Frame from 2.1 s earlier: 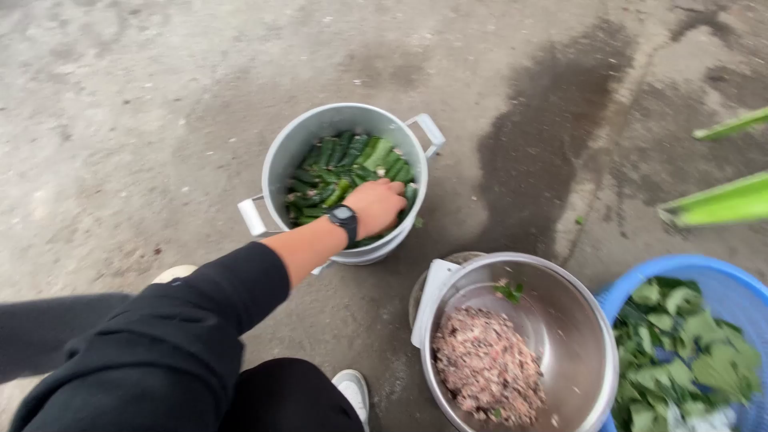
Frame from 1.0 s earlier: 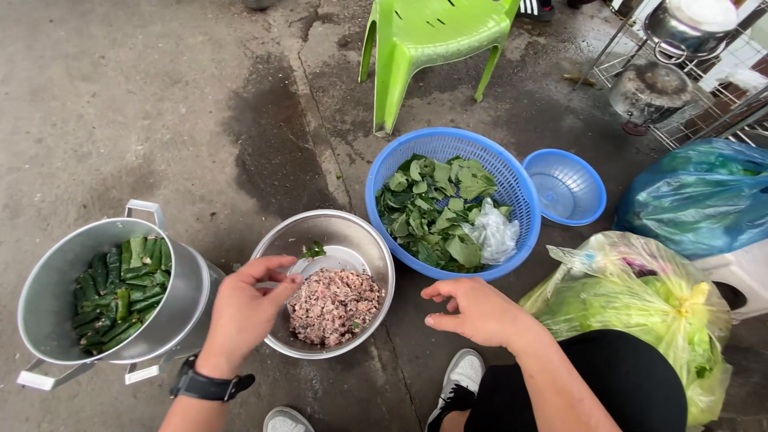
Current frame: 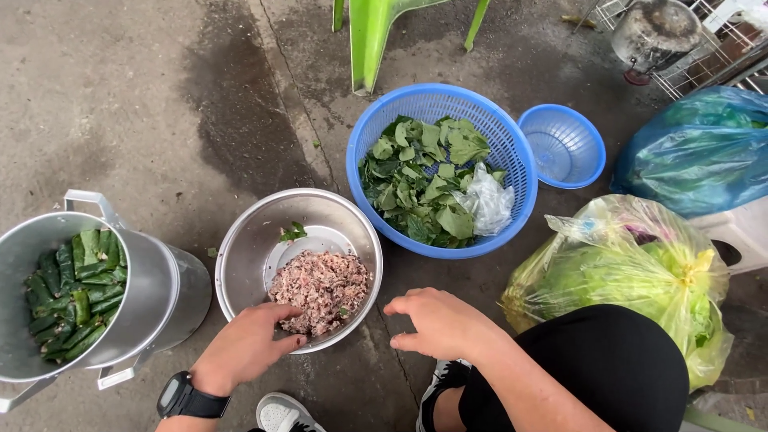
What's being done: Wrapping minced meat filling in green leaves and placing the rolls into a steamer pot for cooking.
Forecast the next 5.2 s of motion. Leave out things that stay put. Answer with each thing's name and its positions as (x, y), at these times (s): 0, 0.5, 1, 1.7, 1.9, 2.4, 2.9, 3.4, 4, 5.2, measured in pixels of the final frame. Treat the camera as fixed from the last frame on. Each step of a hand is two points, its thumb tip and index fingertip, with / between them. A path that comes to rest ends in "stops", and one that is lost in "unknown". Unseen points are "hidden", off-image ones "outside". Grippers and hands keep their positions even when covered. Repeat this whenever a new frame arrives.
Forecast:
left hand: (303, 340)/(300, 314) (306, 340)/(303, 315) (317, 347)/(311, 329) (314, 352)/(310, 332) (315, 355)/(312, 324) (317, 356)/(314, 328) stops

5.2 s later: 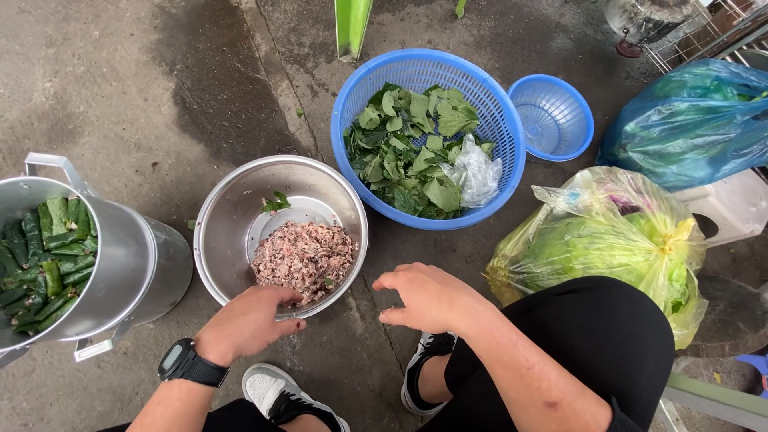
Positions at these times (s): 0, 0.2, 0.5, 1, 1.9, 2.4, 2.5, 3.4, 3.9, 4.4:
large green wrapping leaf: (442, 194) (442, 194) (442, 194) (442, 194) (431, 184) (310, 192) (267, 218) (333, 217) (311, 234) (312, 264)
left hand: (303, 325)/(300, 300) (303, 326)/(300, 300) (301, 327)/(299, 301) (302, 326)/(298, 299) (294, 323)/(292, 299) (268, 268)/(259, 240) (265, 264)/(246, 231) (258, 224)/(254, 226) (285, 221)/(289, 218) (296, 269)/(285, 250)
right hand: (383, 318)/(376, 289) (383, 319)/(376, 289) (382, 320)/(375, 291) (385, 297)/(379, 270) (417, 182)/(435, 180) (325, 189)/(338, 164) (292, 218)/(306, 185) (349, 213)/(360, 191) (328, 223)/(336, 199) (297, 250)/(283, 258)

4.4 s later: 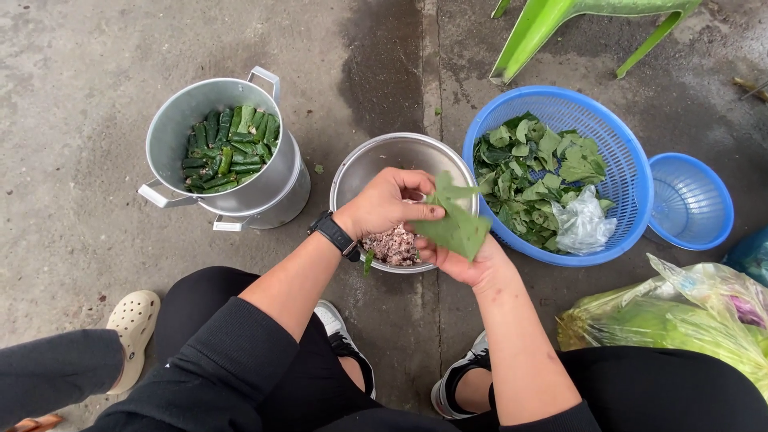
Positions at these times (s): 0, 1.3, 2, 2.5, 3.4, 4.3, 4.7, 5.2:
large green wrapping leaf: (452, 220) (433, 230) (434, 206) (432, 214) (427, 247) (357, 143) (341, 134) (335, 130)
left hand: (444, 216)/(439, 198) (427, 206)/(427, 195) (424, 193)/(422, 178) (431, 186)/(437, 180) (428, 228)/(429, 223) (358, 148)/(356, 142) (342, 141)/(341, 136) (339, 137)/(337, 131)
right hand: (444, 203)/(427, 207) (446, 193)/(439, 201) (442, 206)/(454, 186) (451, 212)/(450, 197) (434, 237)/(435, 218) (406, 219)/(411, 211) (365, 249)/(364, 246) (391, 209)/(403, 207)

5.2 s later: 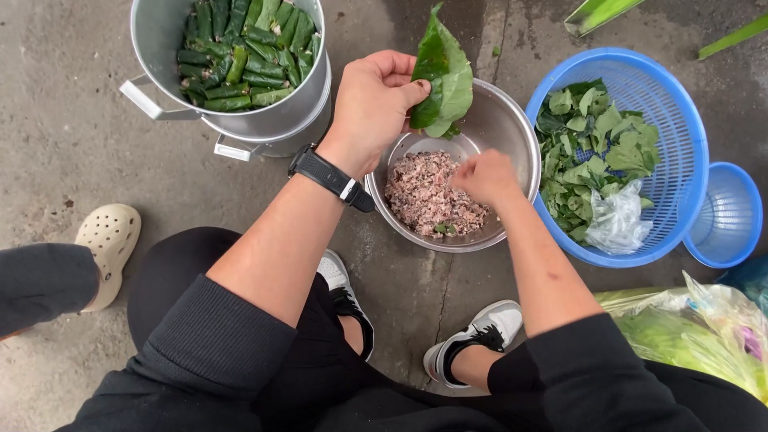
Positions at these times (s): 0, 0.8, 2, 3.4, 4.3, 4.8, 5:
left hand: (430, 83)/(431, 74) (433, 95)/(433, 84) (428, 95)/(426, 83) (425, 93)/(425, 79) (416, 93)/(418, 79) (425, 93)/(428, 82) (427, 93)/(430, 81)
right hand: (446, 178)/(461, 178) (446, 228)/(467, 226) (422, 183)/(426, 163) (417, 190)/(415, 169) (429, 203)/(430, 190) (450, 192)/(448, 182) (454, 191)/(456, 169)

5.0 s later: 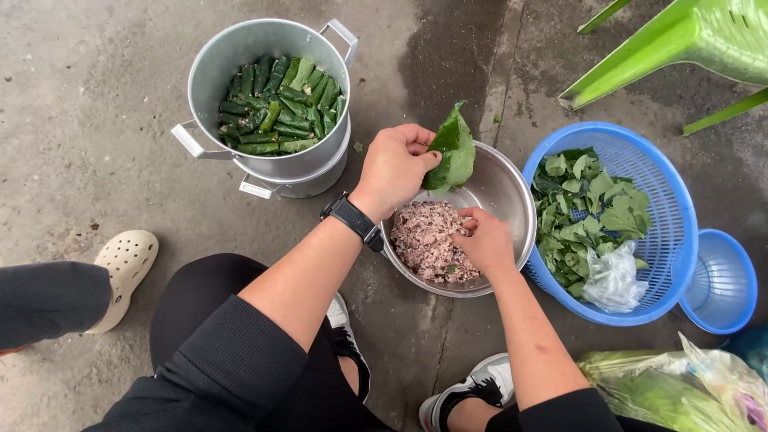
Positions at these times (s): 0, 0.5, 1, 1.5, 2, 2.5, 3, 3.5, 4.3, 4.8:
large green wrapping leaf: (450, 152) (449, 153) (450, 152) (449, 154) (450, 154) (449, 154) (450, 156) (449, 157) (451, 160) (460, 179)
left hand: (435, 153)/(438, 144) (437, 156)/(440, 146) (437, 157)/(440, 148) (438, 159)/(442, 150) (438, 159)/(441, 148) (438, 159)/(441, 149) (438, 160)/(441, 149) (436, 161)/(439, 152) (435, 161)/(438, 152) (449, 179)/(449, 170)
right hand: (456, 240)/(458, 219) (446, 244)/(454, 229) (439, 245)/(438, 230) (429, 234)/(438, 232) (448, 241)/(457, 231) (453, 242)/(458, 226) (433, 242)/(450, 227) (455, 236)/(462, 225) (445, 238)/(448, 232) (499, 216)/(517, 190)

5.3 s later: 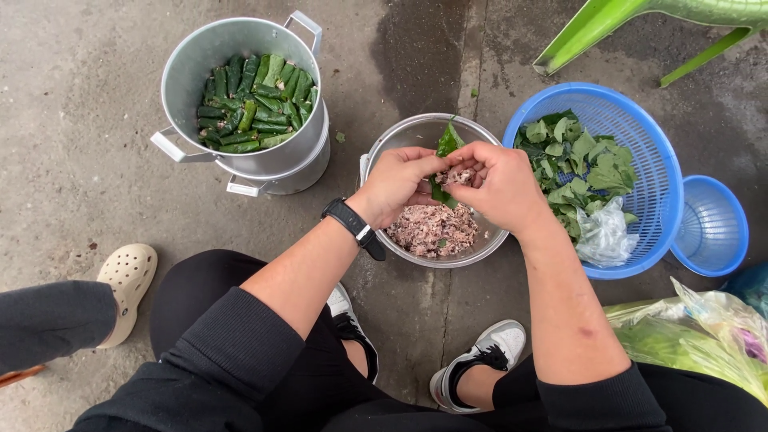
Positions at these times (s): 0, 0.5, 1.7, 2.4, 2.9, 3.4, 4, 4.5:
large green wrapping leaf: (446, 164) (448, 163) (454, 170) (447, 164) (447, 159) (403, 114) (405, 113) (434, 147)
small portion of minced meat: (457, 176) (449, 177) (463, 177) (451, 177) (461, 176) (413, 122) (415, 125) (446, 160)
left hand: (448, 165)/(448, 160) (450, 158)/(445, 161) (453, 166)/(451, 167) (447, 164)/(442, 160) (458, 167)/(449, 155) (414, 120)/(403, 110) (417, 117)/(408, 108) (451, 155)/(439, 143)
right hand: (449, 189)/(448, 163) (457, 179)/(460, 164) (455, 181)/(455, 163) (451, 177)/(461, 156) (461, 183)/(471, 156) (502, 108)/(521, 103) (446, 216)/(448, 205) (466, 170)/(459, 169)

